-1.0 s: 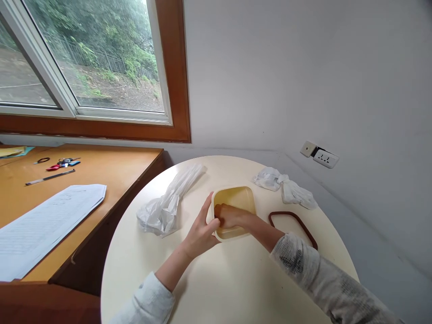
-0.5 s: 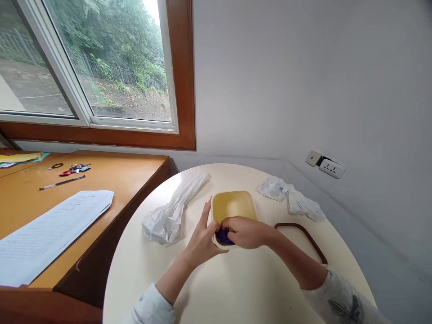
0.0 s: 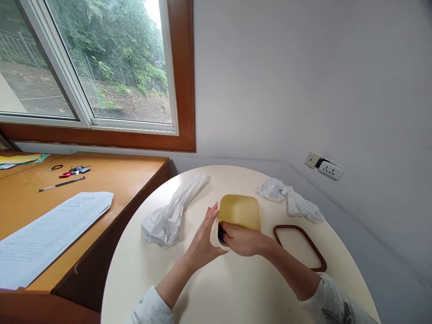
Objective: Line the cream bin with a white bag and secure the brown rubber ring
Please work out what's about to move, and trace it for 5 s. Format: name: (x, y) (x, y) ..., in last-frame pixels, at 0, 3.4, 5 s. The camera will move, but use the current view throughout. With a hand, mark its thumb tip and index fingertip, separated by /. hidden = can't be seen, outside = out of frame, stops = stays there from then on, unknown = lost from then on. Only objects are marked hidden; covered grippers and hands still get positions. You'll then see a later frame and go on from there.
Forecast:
cream plastic bin: (239, 219) (240, 225) (227, 211)
purple cloth: (221, 234) (225, 223) (218, 228)
left hand: (226, 242)/(218, 209) (234, 249)/(225, 211) (225, 232)/(208, 201)
right hand: (225, 234)/(223, 240) (229, 237)/(226, 231) (224, 234)/(223, 243)

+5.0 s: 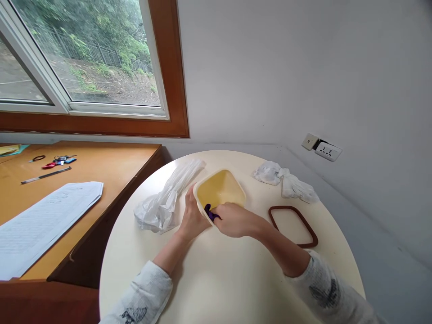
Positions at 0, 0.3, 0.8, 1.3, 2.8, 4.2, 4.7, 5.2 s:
cream plastic bin: (220, 195) (230, 203) (229, 201) (224, 197) (225, 197) (223, 186) (216, 194) (218, 195)
purple cloth: (211, 212) (214, 204) (227, 214) (215, 220) (220, 206) (196, 193) (241, 198) (217, 164)
left hand: (219, 216)/(199, 186) (224, 222)/(209, 190) (224, 222)/(209, 188) (218, 217)/(200, 183) (222, 219)/(205, 188) (218, 217)/(206, 187) stops
right hand: (217, 218)/(217, 226) (218, 225)/(213, 220) (236, 222)/(231, 224) (224, 228)/(213, 225) (225, 214)/(225, 212) (207, 200)/(187, 202) (246, 193)/(237, 202) (226, 164)/(219, 166)

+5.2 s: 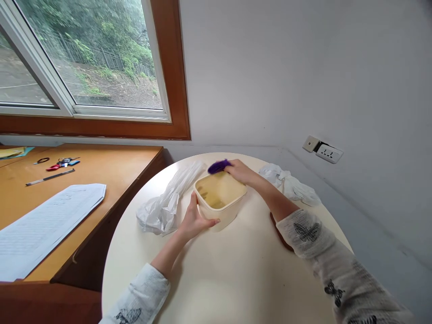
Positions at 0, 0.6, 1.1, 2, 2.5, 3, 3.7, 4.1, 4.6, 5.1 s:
cream plastic bin: (220, 198) (222, 198) (221, 194) (229, 194) (232, 191) (228, 187) (225, 184) stops
purple cloth: (219, 167) (244, 191) (252, 235) (283, 229) (278, 227) (275, 226) (242, 247) (244, 246) (251, 208) (226, 224)
brown rubber ring: (283, 234) (283, 234) (283, 234) (296, 229) (295, 230) (288, 223) (247, 228) (238, 236) (240, 238) (235, 248)
left hand: (220, 218)/(206, 188) (225, 217)/(206, 188) (228, 212)/(200, 188) (227, 213)/(214, 192) (227, 210)/(215, 191) (224, 205)/(209, 186) (223, 220)/(226, 225) (225, 220)/(223, 230) (223, 219)/(226, 225) (224, 220)/(227, 229)
right hand: (227, 167)/(220, 169) (250, 201)/(241, 182) (254, 220)/(238, 220) (281, 232)/(286, 236) (277, 232)/(279, 235) (272, 228)/(273, 226) (241, 248)/(243, 252) (239, 231)/(237, 240) (254, 212)/(250, 205) (233, 229)/(221, 211)

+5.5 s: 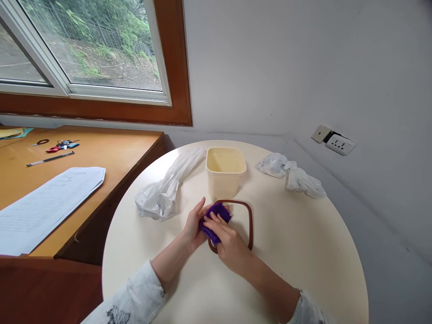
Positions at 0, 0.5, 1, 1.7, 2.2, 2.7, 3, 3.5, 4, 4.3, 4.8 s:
purple cloth: (215, 221) (215, 247) (217, 245) (219, 246) (223, 240) (229, 234) (225, 239) (239, 216) (260, 215) (261, 216) (283, 219)
brown rubber ring: (231, 227) (227, 222) (220, 222) (227, 217) (231, 217) (220, 213) (223, 217) (213, 226) (218, 227) stops
left hand: (210, 199)/(224, 203) (213, 204)/(217, 201) (208, 202)/(209, 204) (208, 202)/(216, 206) (211, 203)/(217, 209) (201, 198)/(211, 201) (203, 201)/(214, 201) (199, 201)/(209, 206) (202, 203)/(211, 208) (203, 203)/(211, 208) (205, 204)/(213, 208)
right hand: (222, 239)/(201, 224) (218, 269)/(208, 263) (221, 250)/(213, 244) (221, 251)/(215, 243) (226, 240)/(221, 238) (227, 241)/(224, 239) (225, 245)/(221, 243) (252, 224)/(244, 223) (274, 200)/(259, 200) (264, 207)/(261, 204) (285, 207)/(282, 206)

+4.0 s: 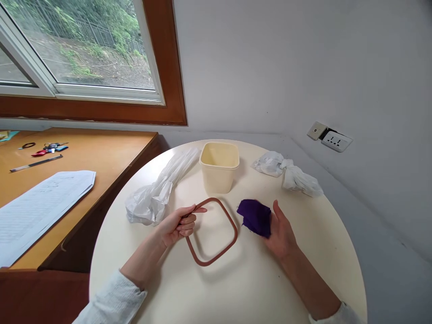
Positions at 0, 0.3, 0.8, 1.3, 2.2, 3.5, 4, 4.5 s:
purple cloth: (255, 217) (257, 218) (279, 219) (301, 217) (315, 224) stops
brown rubber ring: (211, 231) (211, 231) (214, 230) (216, 225) (224, 221) (255, 213) stops
white plastic bag: (159, 189) (159, 189) (159, 189) (159, 189) (159, 189) (157, 194) (171, 252) hidden
left hand: (196, 206)/(205, 211) (197, 206)/(205, 211) (199, 207)/(208, 211) (198, 207)/(205, 203) (206, 212)/(211, 206) (166, 207)/(169, 183) (185, 223)/(192, 218) (207, 250)/(205, 191)
right hand: (269, 201)/(255, 201) (260, 209)/(257, 205) (281, 207)/(279, 206) (306, 205)/(316, 195) (229, 245)/(221, 245) (263, 234)/(257, 229) (210, 252)/(208, 218) unknown

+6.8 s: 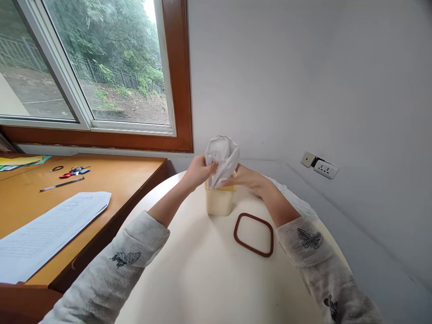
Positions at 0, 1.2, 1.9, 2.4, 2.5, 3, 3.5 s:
cream plastic bin: (220, 198) (220, 198) (220, 198) (220, 198) (221, 207) (220, 219) (220, 226)
white plastic bag: (221, 160) (223, 198) (224, 192) (221, 197) (222, 208) (221, 221) (220, 233)
left hand: (221, 164)/(218, 165) (188, 218)/(184, 195) (207, 185)/(208, 187) (204, 177)/(206, 179) (203, 184)/(204, 185) (206, 186)/(205, 189) (196, 216)/(195, 207)
right hand: (226, 180)/(220, 156) (266, 195)/(269, 186) (247, 184)/(245, 183) (236, 178)/(236, 177) (241, 186)/(239, 187) (237, 186)/(236, 192) (245, 202)/(246, 195)

